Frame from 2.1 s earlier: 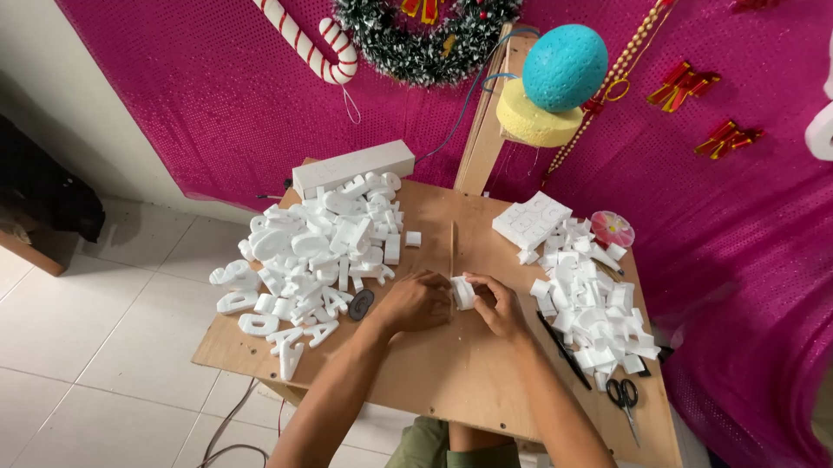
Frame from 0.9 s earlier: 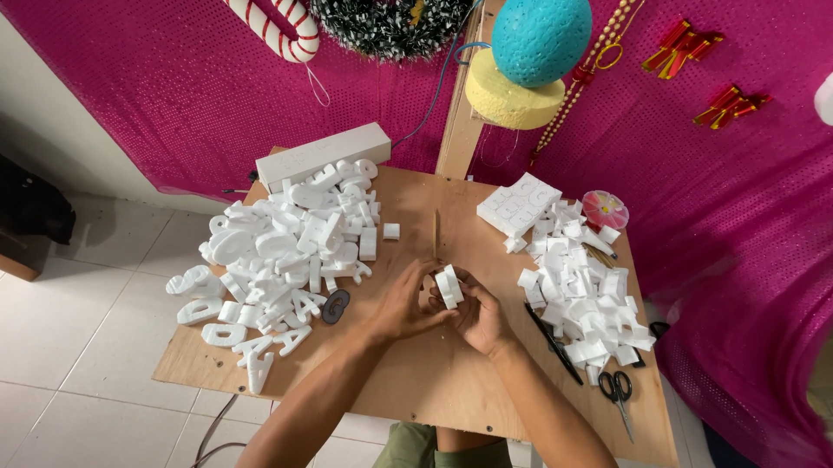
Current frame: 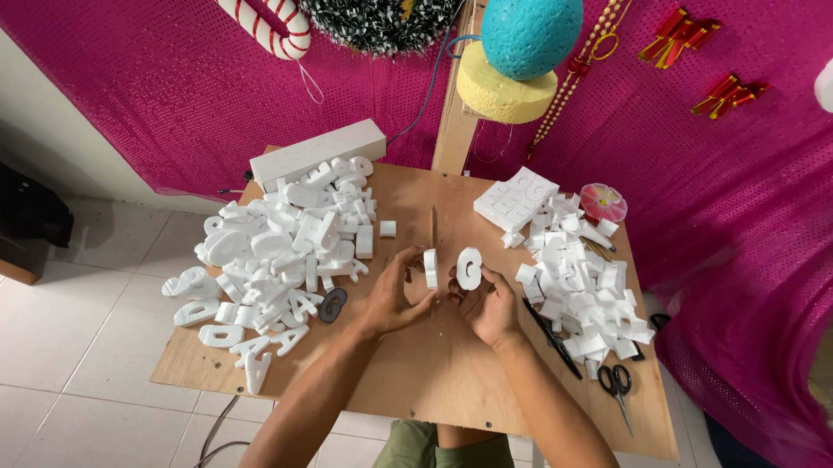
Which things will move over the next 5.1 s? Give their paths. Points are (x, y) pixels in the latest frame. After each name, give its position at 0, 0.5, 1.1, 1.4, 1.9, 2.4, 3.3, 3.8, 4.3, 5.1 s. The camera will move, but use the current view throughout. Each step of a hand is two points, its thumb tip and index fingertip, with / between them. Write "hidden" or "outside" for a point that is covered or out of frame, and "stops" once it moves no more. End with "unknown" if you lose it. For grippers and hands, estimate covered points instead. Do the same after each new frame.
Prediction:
white foam letter C: (431, 269) (427, 265) (434, 266) (437, 270) (439, 273) (435, 277) (331, 316) (340, 325) stops
white foam letter C: (470, 269) (468, 270) (463, 265) (452, 269) (448, 272) (445, 273) (339, 318) (348, 328) stops
left hand: (437, 292)/(420, 245) (426, 287)/(423, 240) (441, 293)/(423, 247) (444, 295)/(428, 252) (445, 298)/(430, 255) (448, 299)/(431, 257) (342, 339)/(320, 293) (440, 319)/(445, 307) (441, 288)/(439, 271) (431, 286)/(435, 277)
right hand: (484, 270)/(466, 266) (483, 273)/(466, 268) (471, 270)/(467, 265) (458, 274)/(458, 268) (451, 277)/(452, 272) (453, 278)/(445, 279) (451, 284)/(450, 276) (468, 272)/(469, 260) (495, 233)/(518, 199) (501, 221)/(496, 203)

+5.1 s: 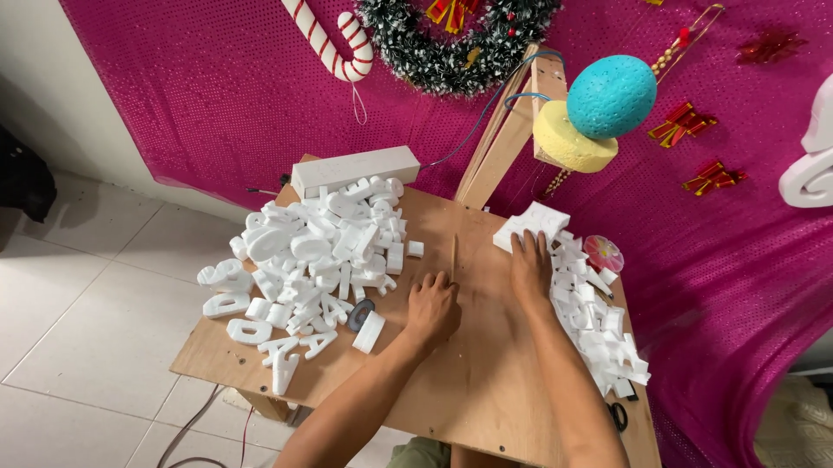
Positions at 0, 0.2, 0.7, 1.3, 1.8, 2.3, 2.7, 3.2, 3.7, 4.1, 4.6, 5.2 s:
white foam slab with traced letters: (531, 229) (507, 230) (492, 236) (562, 197) (621, 213) (499, 235) (482, 238) (479, 236) stops
right hand: (517, 253)/(515, 236) (497, 260)/(496, 238) (486, 269)/(482, 249) (558, 215)/(570, 193) (631, 232)/(647, 217) (494, 264)/(498, 242) (477, 268)/(483, 245) (488, 254)/(489, 236) stops

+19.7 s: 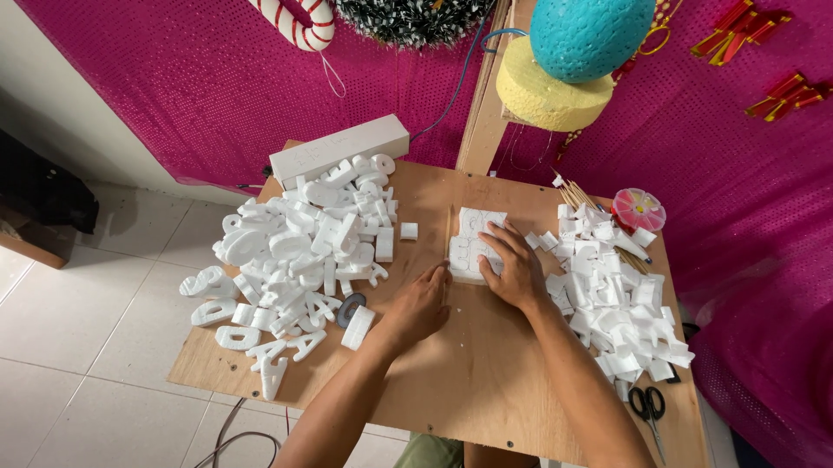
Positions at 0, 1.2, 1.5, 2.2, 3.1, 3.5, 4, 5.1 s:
white foam slab with traced letters: (478, 243) (481, 245) (482, 247) (484, 249) (486, 252) (486, 254) (500, 263) (505, 250)
small white foam piece: hidden hidden hidden hidden hidden hidden (469, 282) (424, 254)
left hand: (445, 310)/(445, 285) (442, 309)/(454, 274) (443, 309)/(455, 275) (444, 311)/(457, 278) (444, 312)/(457, 281) (445, 311)/(459, 283) (460, 314)/(463, 295) (415, 283)/(423, 267)
right hand: (481, 259)/(480, 237) (485, 258)/(483, 238) (487, 254)/(484, 239) (489, 253)/(485, 242) (485, 256)/(487, 245) (487, 256)/(488, 248) (501, 266)/(499, 255) (503, 251)/(501, 239)

